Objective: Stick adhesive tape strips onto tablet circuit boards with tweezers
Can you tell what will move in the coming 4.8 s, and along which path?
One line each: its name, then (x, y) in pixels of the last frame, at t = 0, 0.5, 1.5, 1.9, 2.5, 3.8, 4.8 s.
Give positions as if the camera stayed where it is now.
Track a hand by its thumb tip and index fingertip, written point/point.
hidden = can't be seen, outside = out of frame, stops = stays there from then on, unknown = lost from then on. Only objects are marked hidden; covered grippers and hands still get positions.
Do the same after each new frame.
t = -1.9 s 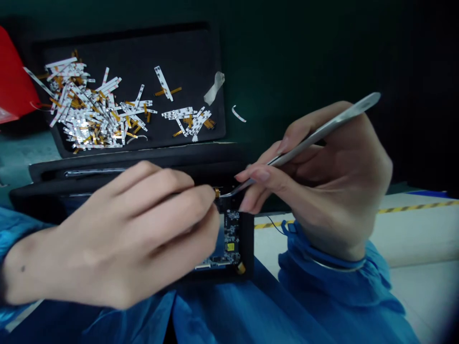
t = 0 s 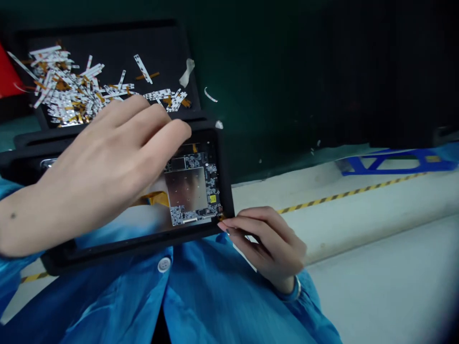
metal tweezers: (247, 243) (251, 249) (242, 240) (236, 250) (230, 246) (228, 250) (245, 223)
left hand: (169, 151)/(178, 146) (214, 209)/(201, 212) (200, 201)/(191, 206) (198, 201)/(191, 205) (197, 201)/(190, 206) (201, 208)/(193, 206) (191, 210)/(196, 223)
right hand: (229, 222)/(225, 224) (223, 227)/(228, 229) (221, 223)/(230, 229) (219, 225)/(216, 228) (221, 226)/(217, 225) (216, 230)/(214, 228) (214, 225)/(231, 219)

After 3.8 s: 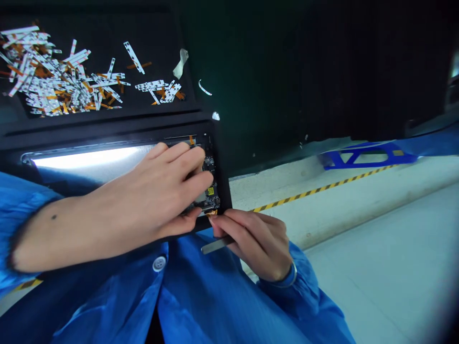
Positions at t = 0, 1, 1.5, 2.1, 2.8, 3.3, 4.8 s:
metal tweezers: (226, 242) (242, 215) (241, 196) (295, 134) (250, 87) (226, 11) (170, 6)
open tablet with circuit board: (120, 191) (120, 191) (119, 205) outside hidden hidden hidden
left hand: (199, 202)/(190, 200) (188, 204)/(193, 218) unknown
right hand: (214, 223)/(212, 221) (211, 218)/(228, 211) (217, 206)/(224, 187) (295, 109)/(271, 114) (240, 66)/(236, 65) outside (107, 42)/(105, 26)

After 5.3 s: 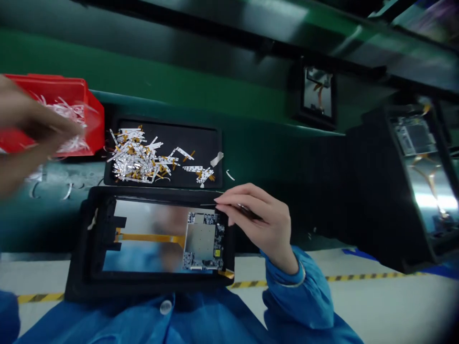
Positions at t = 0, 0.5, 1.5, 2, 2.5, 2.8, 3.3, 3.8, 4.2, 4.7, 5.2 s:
metal tweezers: (245, 210) (233, 216) (245, 199) (252, 189) (255, 189) (255, 189) (254, 189) (257, 189) (256, 188) (262, 192) (261, 274)

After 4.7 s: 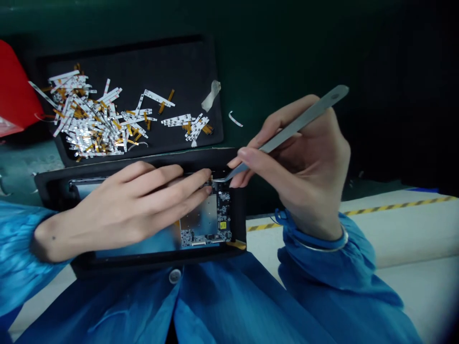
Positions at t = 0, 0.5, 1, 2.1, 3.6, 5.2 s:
metal tweezers: (284, 135) (278, 243) (258, 276) (241, 278) (249, 215) (333, 207)
left hand: (171, 195)/(204, 188) (164, 200)/(211, 196) (214, 235)/(210, 216) (207, 221)/(202, 224) (202, 244)/(212, 243) unknown
right hand: (239, 155)/(267, 146) (255, 234)/(255, 240) (232, 246)/(232, 256) (220, 244)/(219, 248) (200, 241)/(250, 229) (333, 189)/(310, 190)

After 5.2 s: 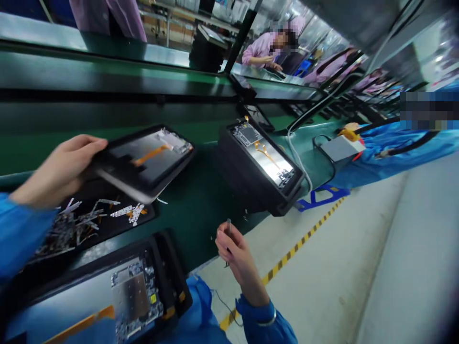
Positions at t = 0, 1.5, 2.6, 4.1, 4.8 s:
metal tweezers: (228, 241) (170, 223) (125, 191) (161, 254) (153, 266)
white adhesive strip with orange tab: hidden (128, 200) (110, 191) (139, 256) (131, 262)
right hand: (218, 230)/(220, 234) (158, 221)/(152, 228) (106, 201)/(108, 188) (152, 247)/(143, 254) (146, 254)/(144, 262)

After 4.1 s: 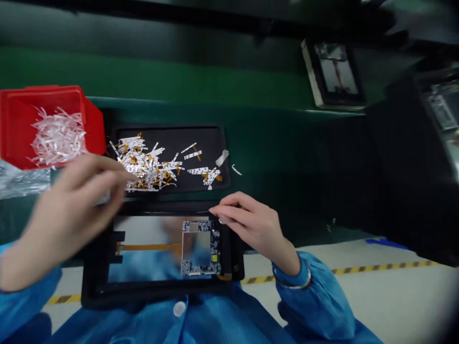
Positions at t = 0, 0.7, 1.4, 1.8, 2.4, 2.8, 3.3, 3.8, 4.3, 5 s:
metal tweezers: (231, 221) (220, 228) (257, 205) (241, 198) (242, 196) (242, 196) (242, 196) (244, 196) (247, 196) (243, 198)
left hand: (134, 196)/(146, 189) (176, 215)/(194, 213) (192, 220)/(206, 213) (193, 222)/(206, 214) (190, 237)/(204, 227) (187, 233)/(205, 226) (187, 234)/(206, 228) (187, 234)/(207, 224) stops
right hand: (222, 210)/(210, 212) (215, 214)/(207, 218) (251, 192)/(241, 209) (223, 206)/(240, 197) (223, 202)/(241, 197) (222, 204)/(241, 197) (223, 203)/(241, 198) (223, 208)/(243, 198) (221, 213)/(242, 198) (223, 208)/(242, 198)

